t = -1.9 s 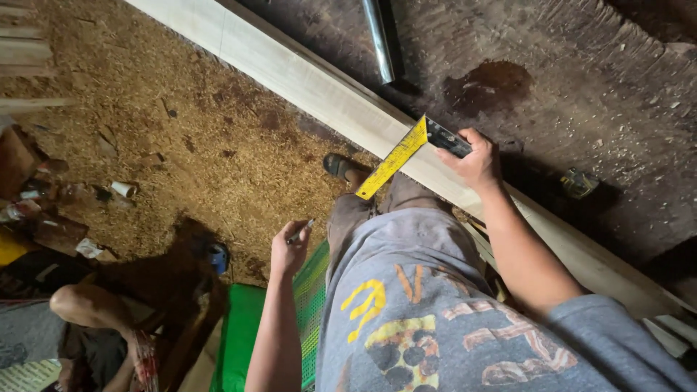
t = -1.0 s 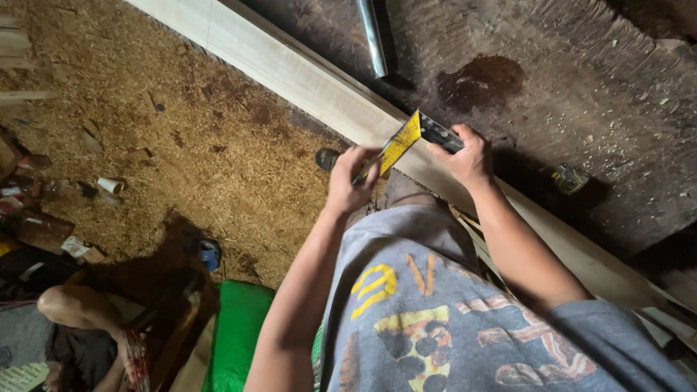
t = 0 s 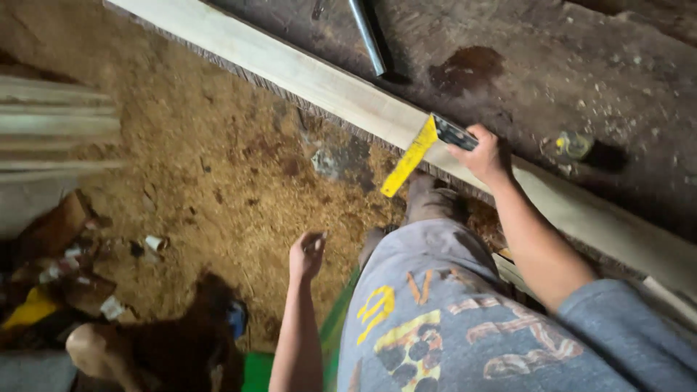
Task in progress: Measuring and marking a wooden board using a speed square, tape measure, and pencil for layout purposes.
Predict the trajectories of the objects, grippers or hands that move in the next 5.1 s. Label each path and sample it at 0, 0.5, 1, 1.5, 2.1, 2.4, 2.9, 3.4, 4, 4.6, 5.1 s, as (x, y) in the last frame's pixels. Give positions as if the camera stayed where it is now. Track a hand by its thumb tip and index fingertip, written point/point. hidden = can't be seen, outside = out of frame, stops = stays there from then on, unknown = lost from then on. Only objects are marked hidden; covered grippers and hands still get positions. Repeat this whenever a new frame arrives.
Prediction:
try square with yellow blade and black handle: (423, 144) (454, 260) (566, 245) (554, 193) (567, 193) (568, 191) (564, 194) (567, 192) (585, 193) (673, 216) (694, 255)
pencil: (315, 244) (338, 323) (379, 285) (438, 295) (451, 290) (462, 289) (547, 213) (536, 225) hidden hidden hidden
left hand: (322, 239)/(322, 234) (345, 324)/(346, 317) (390, 286)/(386, 278) (447, 297)/(444, 295) (459, 289)/(456, 284) (472, 290)/(467, 284) (550, 217)/(555, 206) (536, 231)/(542, 220) (521, 227)/(515, 228) (636, 196)/(613, 209) outside
right hand: (446, 148)/(463, 137) (492, 263)/(495, 265) (620, 255)/(619, 252) (600, 179)/(598, 173) (593, 195)/(611, 175) (593, 195)/(612, 172) (592, 197)/(610, 174) (591, 198)/(608, 176) (603, 192)/(620, 172) (630, 223)/(642, 233) (658, 261)/(673, 269)

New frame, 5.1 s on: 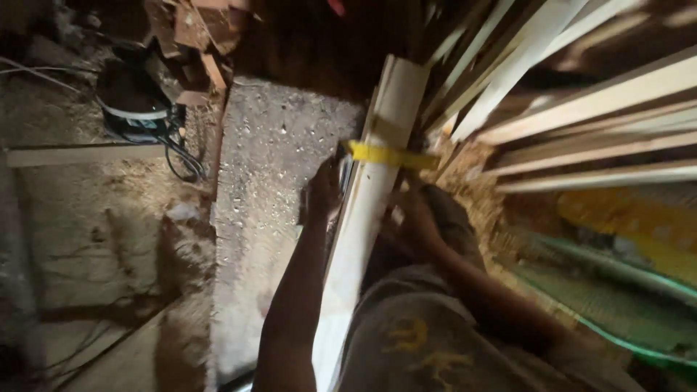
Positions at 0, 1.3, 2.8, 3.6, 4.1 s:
try square with yellow blade and black handle: (372, 155) (392, 110) (412, 116) (397, 107) (397, 108)
left hand: (337, 172)/(334, 162) (360, 121)/(356, 117) (406, 96)/(400, 97) (370, 109)/(358, 100) (366, 112)/(359, 103)
right hand: (378, 217)/(383, 198) (354, 138)/(372, 111) (359, 141)/(375, 118) (358, 137)/(376, 107) (360, 136)/(377, 106)

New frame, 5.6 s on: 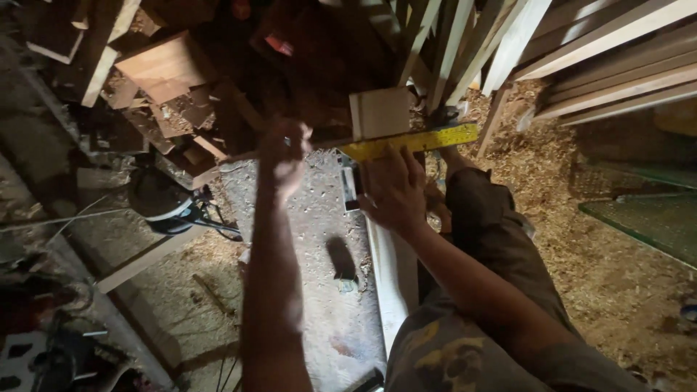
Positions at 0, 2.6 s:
right hand: (363, 191)/(361, 166) (450, 391)/(430, 373)

